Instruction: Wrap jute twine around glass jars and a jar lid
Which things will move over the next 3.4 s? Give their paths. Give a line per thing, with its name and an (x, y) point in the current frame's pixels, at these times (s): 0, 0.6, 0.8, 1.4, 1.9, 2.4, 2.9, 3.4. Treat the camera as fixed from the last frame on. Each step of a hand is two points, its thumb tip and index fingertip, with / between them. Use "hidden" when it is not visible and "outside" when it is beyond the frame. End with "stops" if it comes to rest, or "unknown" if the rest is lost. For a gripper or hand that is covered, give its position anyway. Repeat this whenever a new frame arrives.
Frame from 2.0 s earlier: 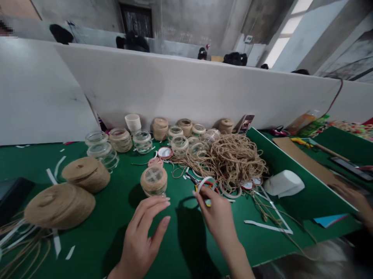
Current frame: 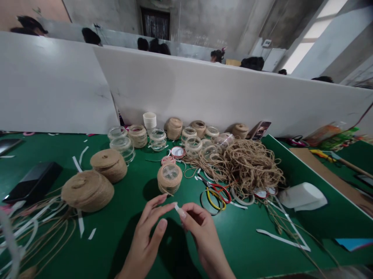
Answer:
small strip of white tape: (177, 208) (180, 194) (178, 191) (184, 179) (175, 176) stops
left hand: (163, 217)/(174, 207) (161, 195)/(162, 177) (166, 192)/(168, 173) (176, 183)/(166, 158) (176, 185)/(167, 159) (176, 186)/(167, 160) (177, 186)/(169, 161) (172, 175)/(168, 165)
right hand: (179, 210)/(179, 214) (185, 193)/(181, 198) (183, 189)/(179, 193) (188, 179)/(189, 182) (180, 174)/(179, 177) stops

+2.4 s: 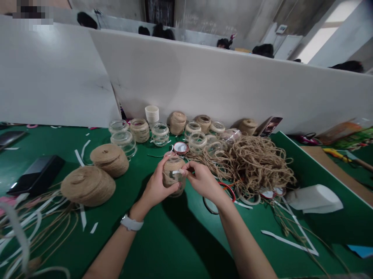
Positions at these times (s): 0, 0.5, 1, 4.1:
left hand: (178, 182)/(170, 156) (180, 183)/(171, 157) (174, 172)/(170, 161) (172, 175)/(170, 161)
right hand: (183, 171)/(181, 173) (183, 171)/(182, 174) (181, 172)/(181, 175) (232, 218)/(220, 206)

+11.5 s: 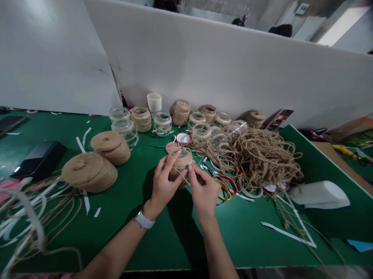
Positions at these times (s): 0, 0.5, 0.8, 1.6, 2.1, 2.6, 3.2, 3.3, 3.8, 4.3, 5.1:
small strip of white tape: (190, 164) (190, 164) (190, 164) (191, 164) (191, 164) (191, 164) (191, 164) (191, 164) (191, 166) (180, 165) hidden
left hand: (184, 170)/(179, 153) (184, 170)/(179, 153) (183, 169)/(179, 153) (184, 170)/(178, 152) (184, 170)/(178, 153) (184, 170)/(178, 152) (183, 170)/(178, 152) (183, 170)/(179, 153) (184, 171)/(180, 153) (176, 164)/(172, 148) (178, 168)/(177, 172)
right hand: (190, 169)/(190, 163) (191, 168)/(189, 163) (192, 168)/(190, 163) (192, 167)/(190, 163) (192, 166)/(190, 164) (192, 167)/(190, 163) (192, 167)/(190, 165) (192, 167)/(189, 166) (192, 170)/(190, 168) (173, 180)/(185, 159) (180, 175)/(199, 155)

